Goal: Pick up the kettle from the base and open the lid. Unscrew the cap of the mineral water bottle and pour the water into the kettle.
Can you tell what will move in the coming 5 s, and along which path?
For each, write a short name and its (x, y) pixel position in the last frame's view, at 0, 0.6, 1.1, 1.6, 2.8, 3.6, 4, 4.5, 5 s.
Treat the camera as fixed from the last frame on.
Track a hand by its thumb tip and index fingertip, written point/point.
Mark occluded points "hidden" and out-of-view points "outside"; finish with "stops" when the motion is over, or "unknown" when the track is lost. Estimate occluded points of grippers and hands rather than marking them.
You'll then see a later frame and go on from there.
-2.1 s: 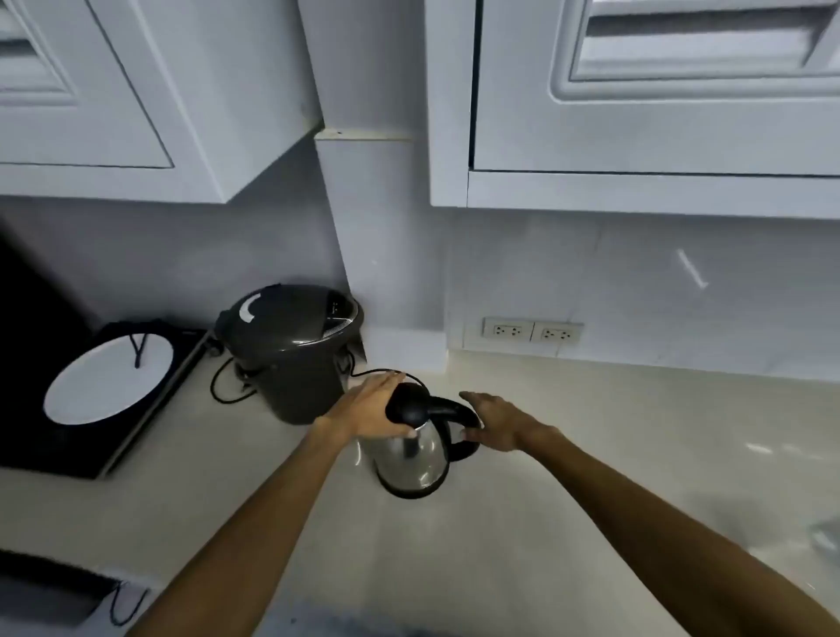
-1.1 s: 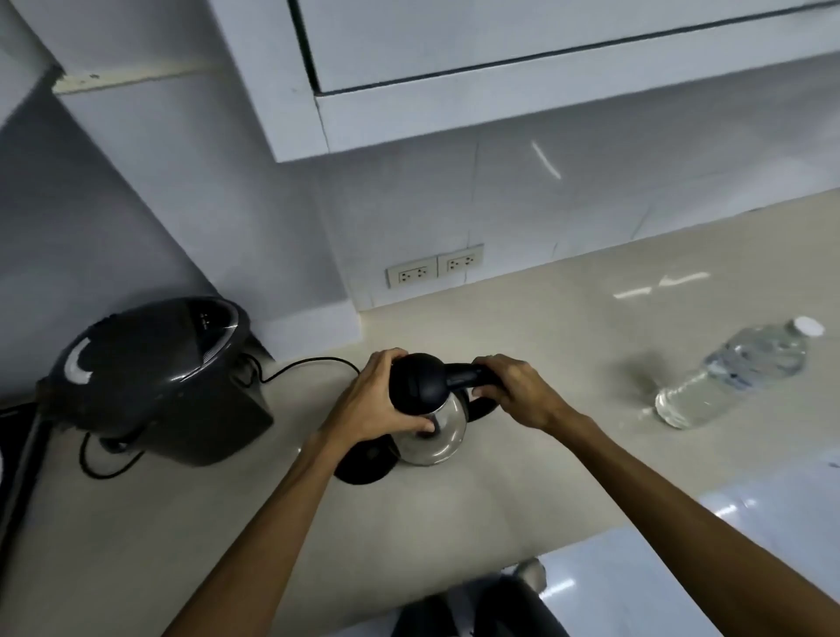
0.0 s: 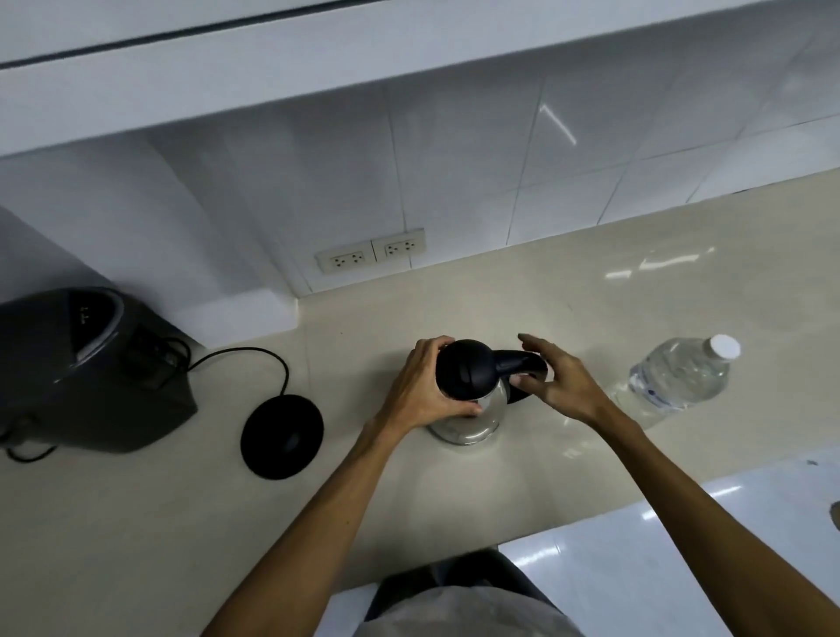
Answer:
clear plastic water bottle: (675, 377) (675, 377) (675, 377) (675, 377) (654, 389) (665, 388) (668, 390) (671, 386) (661, 385)
white bottle cap: (723, 347) (723, 347) (723, 347) (723, 347) hidden (725, 343) (750, 338) (661, 463) (659, 465)
left hand: (479, 415)/(450, 343) (468, 417)/(442, 351) (467, 416)/(441, 352) (465, 418)/(438, 354) (714, 397)/(674, 337) (714, 395)/(674, 336) (708, 398)/(671, 338) (704, 400)/(669, 339) (672, 423)/(615, 350)
right hand: (516, 380)/(520, 342) (455, 363)/(461, 342) (462, 342)/(477, 316) (551, 321)/(552, 308) (709, 352)/(738, 340) (713, 356)/(732, 338) (760, 355)/(737, 328) (663, 473)/(662, 458) (685, 420)/(686, 362)

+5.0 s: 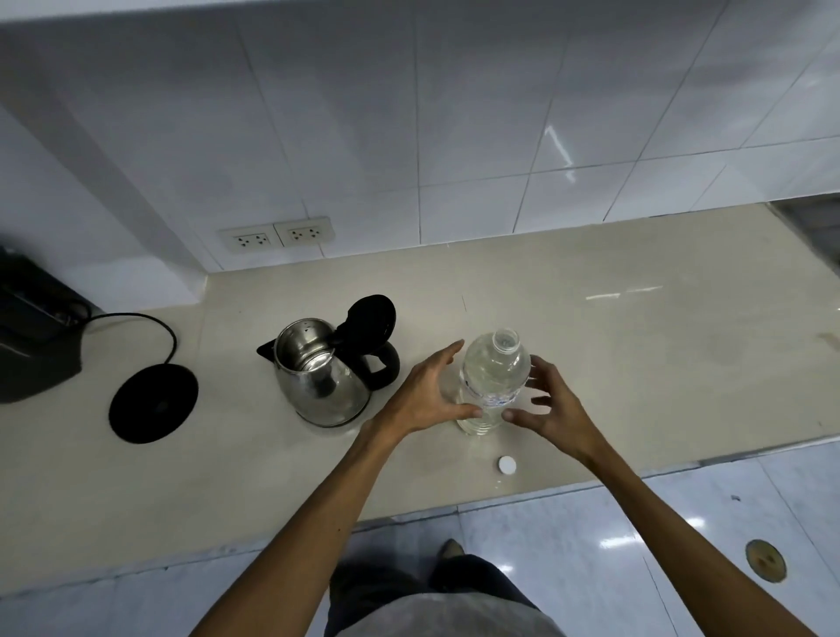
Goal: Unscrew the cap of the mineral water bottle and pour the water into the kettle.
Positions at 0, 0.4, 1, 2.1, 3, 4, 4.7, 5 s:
clear plastic water bottle: (492, 381) (490, 379) (367, 424) (329, 477) (334, 476) (330, 485) stops
left hand: (485, 416)/(459, 343) (487, 416)/(477, 381) (370, 465)/(368, 422) (303, 463)/(327, 482) (301, 462)/(322, 482) (283, 475)/(327, 487) (285, 475)/(318, 488) (288, 473)/(325, 486)
right hand: (503, 415)/(521, 361) (465, 399)/(498, 351) (323, 430)/(371, 374) (287, 396)/(315, 400) (289, 388)/(316, 405) (286, 393)/(310, 412) (291, 392)/(306, 417) (285, 390)/(303, 413)

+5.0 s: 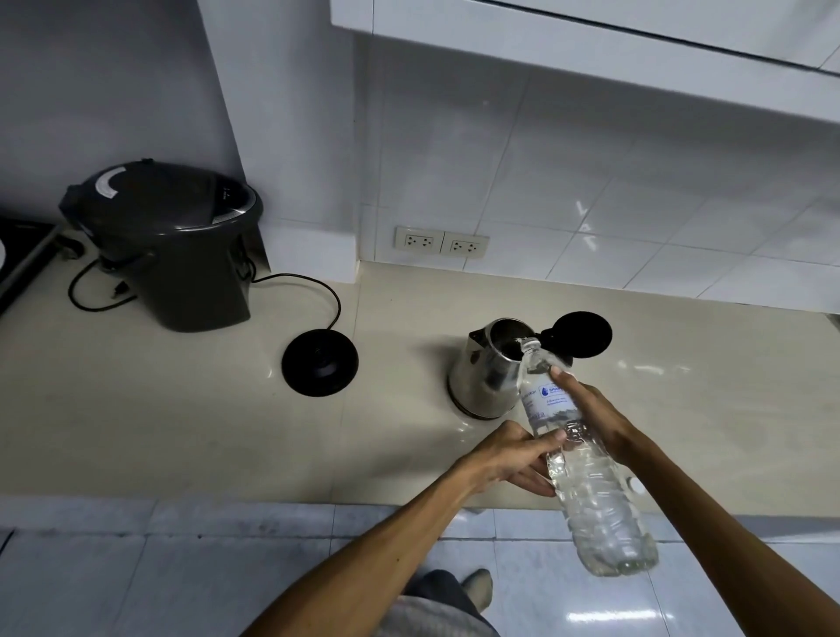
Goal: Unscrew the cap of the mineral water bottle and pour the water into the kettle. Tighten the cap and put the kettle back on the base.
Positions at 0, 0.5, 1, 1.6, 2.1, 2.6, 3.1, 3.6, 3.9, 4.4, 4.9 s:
clear plastic water bottle: (581, 458) (581, 456) (584, 453) (597, 452) (602, 413) (687, 380) (709, 383) (684, 403) (677, 410) (669, 412) (698, 405)
white bottle cap: (637, 485) (637, 485) (637, 485) (637, 485) (637, 485) (637, 485) (637, 485) (637, 485) (637, 485) (690, 431) (764, 357)
left hand: (569, 436)/(562, 457) (564, 433)/(558, 455) (567, 433)/(563, 453) (582, 437)/(578, 455) (589, 428)/(574, 427) (666, 410)/(649, 393) (667, 403)/(676, 379) (644, 421)/(652, 395) (645, 425)/(644, 399) (641, 426)/(642, 395) (715, 408)/(676, 358)
right hand: (551, 369)/(534, 394) (550, 367)/(533, 395) (552, 367)/(536, 391) (560, 373)/(544, 391) (588, 361)/(569, 358) (695, 354)/(677, 333) (716, 390)/(728, 358) (693, 412)/(702, 378) (680, 433)/(688, 389) (631, 486)/(629, 475) (767, 371)/(760, 351)

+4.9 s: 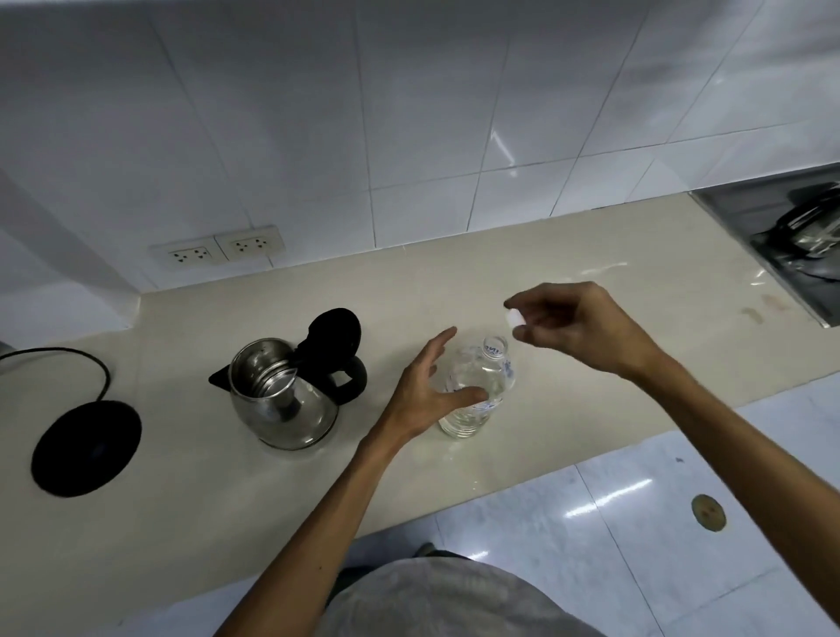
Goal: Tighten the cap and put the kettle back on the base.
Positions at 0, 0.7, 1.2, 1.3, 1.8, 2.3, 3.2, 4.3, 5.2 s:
steel electric kettle with black lid and handle: (285, 393) (285, 393) (285, 393) (285, 393) (285, 393) (287, 392) (283, 399) (294, 394) (259, 391)
clear plastic water bottle: (476, 387) (474, 390) (475, 389) (475, 390) (503, 393) stops
white bottle cap: (516, 319) (496, 346) hidden hidden hidden (492, 346) stops
left hand: (484, 392)/(456, 331) (498, 380)/(485, 336) (496, 380)/(486, 351) (496, 377)/(484, 343) (316, 426)/(310, 402) (218, 401)/(196, 352) (246, 411)/(251, 354) (251, 416)/(232, 365) (222, 418)/(192, 374)
right hand: (520, 336)/(512, 312) (491, 354)/(505, 337) (474, 332)/(521, 337) (470, 329)/(514, 349) (381, 298)/(422, 301) (319, 314)/(351, 303) (224, 376)/(239, 358) (332, 334)/(330, 361) (304, 331)/(290, 356)

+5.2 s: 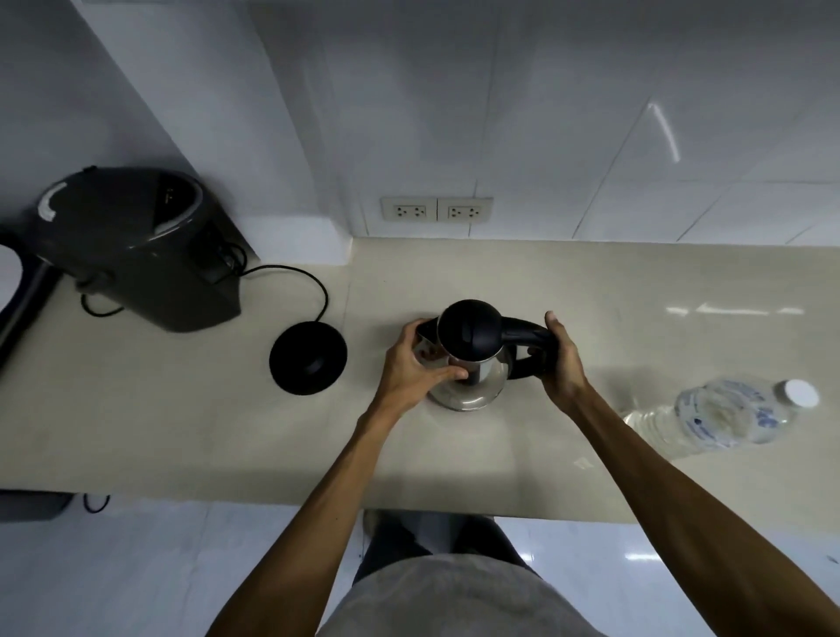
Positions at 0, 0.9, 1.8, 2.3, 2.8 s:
steel electric kettle with black lid and handle: (470, 356) (301, 330) (279, 341) (269, 341) (269, 343)
left hand: (467, 377)/(434, 327) (278, 343)/(259, 298) (260, 357)/(246, 308) (274, 334)/(261, 280) (278, 327)/(264, 280)
right hand: (543, 315)/(511, 333) (359, 284)/(349, 303) (339, 301)/(320, 315) (326, 321)/(333, 302) (307, 351)/(322, 310)

